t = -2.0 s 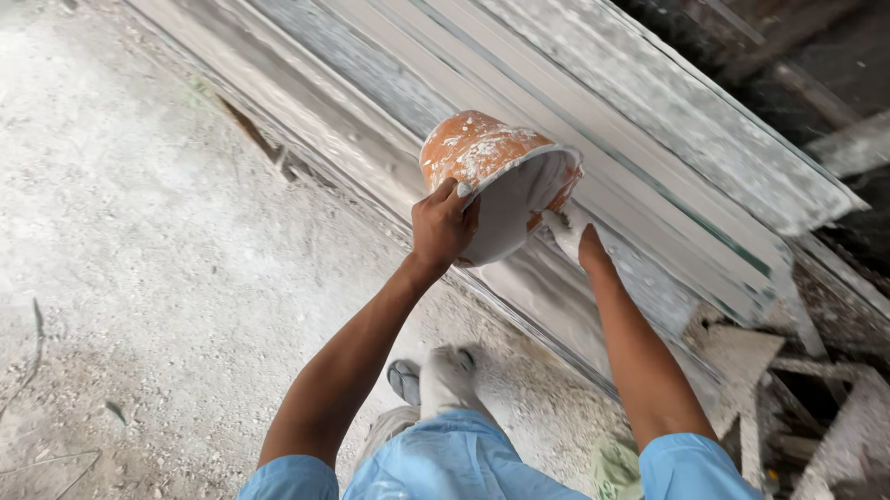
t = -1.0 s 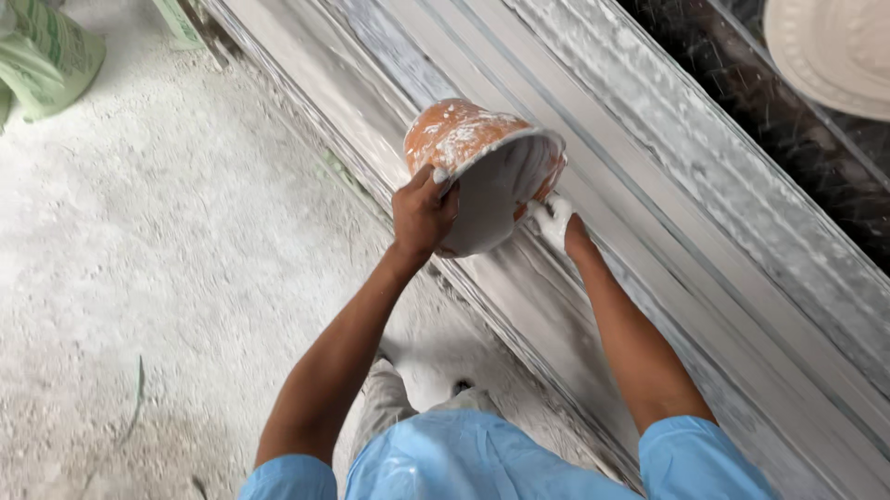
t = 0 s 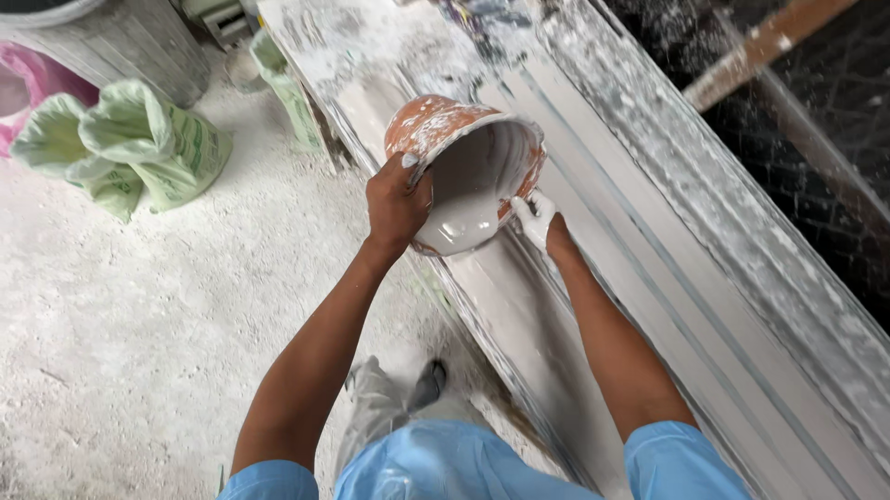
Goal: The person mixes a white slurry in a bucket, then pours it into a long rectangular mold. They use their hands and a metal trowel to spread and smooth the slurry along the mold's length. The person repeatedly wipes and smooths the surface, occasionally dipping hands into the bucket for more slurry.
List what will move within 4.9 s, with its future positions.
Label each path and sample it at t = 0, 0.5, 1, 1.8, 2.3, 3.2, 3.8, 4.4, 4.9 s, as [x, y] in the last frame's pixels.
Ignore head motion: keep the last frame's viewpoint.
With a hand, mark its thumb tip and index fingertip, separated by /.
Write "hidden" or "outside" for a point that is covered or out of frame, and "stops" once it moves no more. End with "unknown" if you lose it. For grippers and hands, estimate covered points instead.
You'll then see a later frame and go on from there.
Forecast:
orange plaster-coated bucket: [464, 174] [370, 63] [324, 6] stops
flat metal profile trowel: hidden [488, 12] [488, 12] [488, 12] [476, 14] [418, 106] [309, 148] [327, 118] [337, 100]
left hand: [427, 165]/[424, 154] [316, 21]/[317, 18] outside [460, 34]/[460, 32] [459, 59]/[450, 45] [384, 148]/[393, 117] [310, 193]/[315, 193] [325, 160]/[327, 162] [333, 137]/[332, 140]
right hand: [514, 197]/[510, 200] [435, 99]/[439, 111] [398, 2]/[394, 11] [491, 182]/[483, 183] [519, 238]/[508, 240] [469, 112]/[471, 111] [391, 169]/[405, 150] [370, 143]/[382, 132] [356, 117]/[363, 111]

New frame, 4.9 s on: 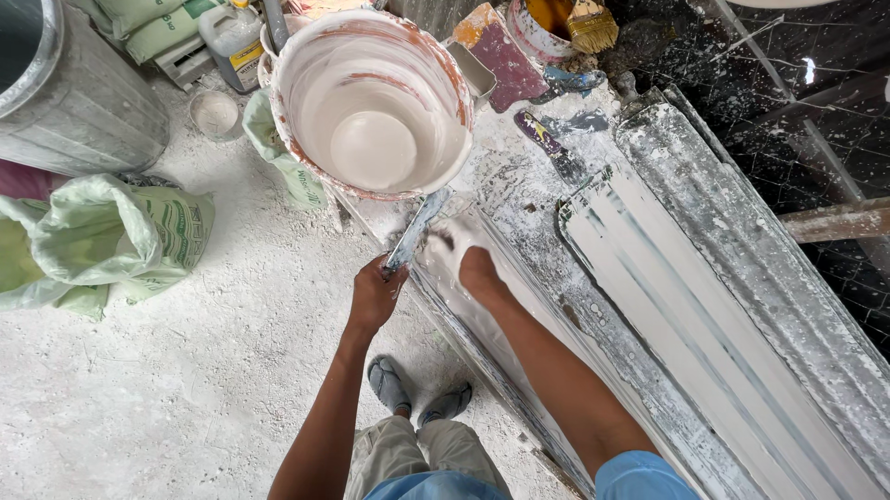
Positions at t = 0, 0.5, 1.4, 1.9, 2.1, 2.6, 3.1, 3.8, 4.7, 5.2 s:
flat metal profile trowel: [414, 232] [428, 226] [437, 222] [435, 221] [438, 223] [430, 222] [430, 224] [437, 224] [443, 226] [444, 229]
left hand: [405, 269]/[400, 268] [415, 260]/[409, 253] [416, 256]/[409, 251] [415, 256]/[407, 248] [416, 256]/[409, 248] [409, 255]/[402, 249] [408, 255]/[401, 251] [412, 256]/[406, 249] [416, 261]/[409, 252] [417, 263]/[410, 259]
right hand: [432, 242]/[436, 229] [449, 249]/[459, 241] [458, 245]/[469, 232] [458, 224]/[458, 219] [468, 231]/[471, 224] [442, 237]/[452, 232] [429, 241]/[439, 226] [454, 232]/[459, 220] [480, 222]/[485, 204] [449, 233]/[470, 190]

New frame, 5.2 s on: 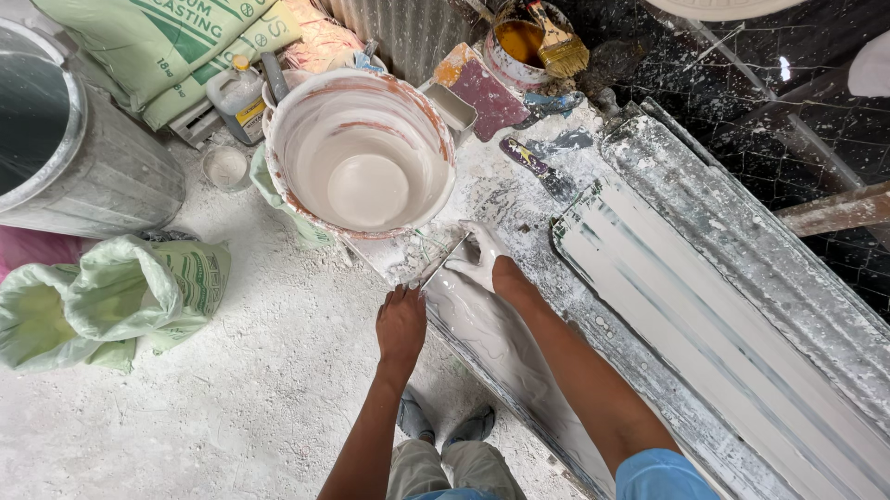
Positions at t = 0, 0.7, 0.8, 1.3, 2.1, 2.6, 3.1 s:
flat metal profile trowel: [444, 261] [442, 263] [446, 269] [482, 304] [617, 425] outside outside
left hand: [420, 297]/[414, 293] [422, 305]/[415, 302] [429, 310]/[422, 306] [466, 353]/[458, 352] [599, 473]/[595, 460] outside outside
right hand: [449, 266]/[465, 222] [441, 277]/[464, 219] [445, 283]/[466, 223] [474, 326]/[511, 262] [611, 449]/[645, 380] outside/[751, 484] outside

